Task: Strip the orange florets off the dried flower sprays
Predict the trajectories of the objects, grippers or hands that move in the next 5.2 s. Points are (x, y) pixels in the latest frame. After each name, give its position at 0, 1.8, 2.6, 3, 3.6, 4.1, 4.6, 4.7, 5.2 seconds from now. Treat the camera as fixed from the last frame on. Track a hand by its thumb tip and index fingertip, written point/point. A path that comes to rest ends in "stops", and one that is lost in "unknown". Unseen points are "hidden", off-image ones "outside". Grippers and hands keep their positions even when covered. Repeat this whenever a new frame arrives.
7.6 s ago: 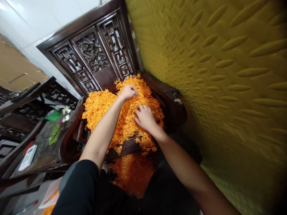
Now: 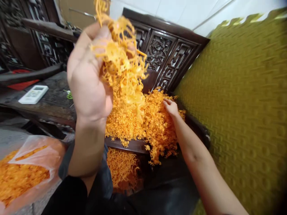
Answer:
bunch of orange flower sprays: (120, 63) (146, 2) (169, 78) (139, 111) (121, 109) (139, 133) (133, 122) (133, 121) (135, 124)
long orange flower spray: hidden (265, 146) (192, 112) stops
left hand: (104, 27)/(113, 31) outside (150, 101)/(151, 97) (143, 112)/(136, 110) (131, 103)/(132, 106) (141, 114)/(133, 132) (133, 106)/(125, 126) (134, 107)/(126, 127) (136, 113)/(129, 127)
right hand: (165, 99)/(165, 98) outside (172, 92)/(160, 90) (144, 107)/(143, 109) (145, 118)/(147, 121) (143, 107)/(143, 105) (150, 107)/(150, 106) (142, 112)/(140, 108) (159, 112)/(158, 110)

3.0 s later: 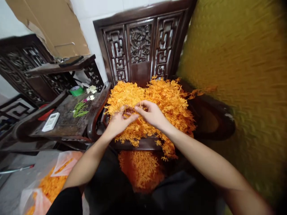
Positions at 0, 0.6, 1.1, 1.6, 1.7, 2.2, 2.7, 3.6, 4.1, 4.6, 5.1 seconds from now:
bunch of orange flower sprays: (132, 112) (115, 116) (135, 136) (128, 125) (128, 124) (132, 126) (144, 143) (144, 148) (138, 156) (122, 121) (132, 122)
left hand: (135, 113)/(131, 112) (121, 108)/(126, 109) (131, 116)/(131, 135) (122, 110)/(123, 131) (124, 111)/(125, 131) (129, 115)/(128, 131) (141, 131)/(134, 147) (147, 149)/(135, 163) (146, 145)/(137, 160) (114, 107)/(122, 119) (133, 116)/(129, 119)
right hand: (135, 108)/(137, 109) (140, 118)/(144, 120) (132, 108)/(133, 106) (141, 105)/(141, 104) (133, 113)/(131, 110) (145, 109)/(145, 108) (158, 98)/(158, 101) (143, 126)/(137, 122) (159, 102)/(162, 107) (165, 104)/(162, 110) (137, 116)/(138, 120)

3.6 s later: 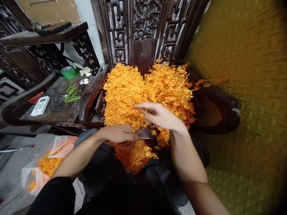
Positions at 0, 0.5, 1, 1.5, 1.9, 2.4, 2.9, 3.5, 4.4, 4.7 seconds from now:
bunch of orange flower sprays: (138, 139) (132, 146) (116, 109) (128, 111) (127, 112) (123, 110) (127, 109) (116, 103) (120, 111) (125, 114)
left hand: (141, 139)/(128, 152) (140, 135)/(129, 150) (106, 93)/(116, 107) (129, 104)/(125, 107) (131, 105)/(128, 108) (119, 93)/(122, 95) (128, 98)/(130, 101) (118, 95)/(119, 97) (121, 96)/(119, 101) (126, 101)/(129, 107)
right hand: (139, 116)/(133, 111) (160, 89)/(162, 95) (168, 91)/(163, 99) (133, 105)/(134, 109) (129, 110)/(132, 115) (132, 114)/(131, 115) (130, 108)/(133, 104) (142, 112)/(151, 117) (129, 121)/(128, 120) (144, 107)/(145, 106)

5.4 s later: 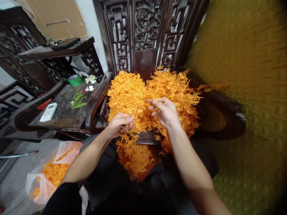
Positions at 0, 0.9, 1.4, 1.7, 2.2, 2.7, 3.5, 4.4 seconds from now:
bunch of orange flower sprays: (129, 136) (133, 133) (129, 137) (128, 138) (127, 133) (117, 116) (122, 127) (129, 117)
left hand: (134, 117)/(130, 129) (140, 122)/(134, 132) (139, 133)/(132, 142) (138, 137)/(133, 145) (137, 131)/(128, 138) (114, 98)/(117, 105) (128, 123)/(132, 121) (121, 101)/(120, 106)
right hand: (153, 98)/(156, 100) (142, 108)/(141, 108) (147, 105)/(141, 101) (139, 132)/(134, 125) (137, 107)/(139, 109) (143, 110)/(142, 107) (128, 116)/(131, 123) (140, 110)/(142, 114)

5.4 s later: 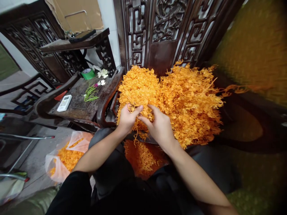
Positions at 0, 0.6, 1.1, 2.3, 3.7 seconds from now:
bunch of orange flower sprays: (138, 119) (139, 117) (141, 117) (142, 120) (148, 124)
left hand: (144, 105)/(140, 105) (142, 100)/(136, 102) (151, 108)/(146, 106) (153, 121)/(142, 115) (146, 131)/(139, 127)
right hand: (139, 116)/(149, 103) (146, 123)/(147, 125) (165, 104)/(166, 93) (177, 99)/(175, 100) (163, 104)/(164, 107)

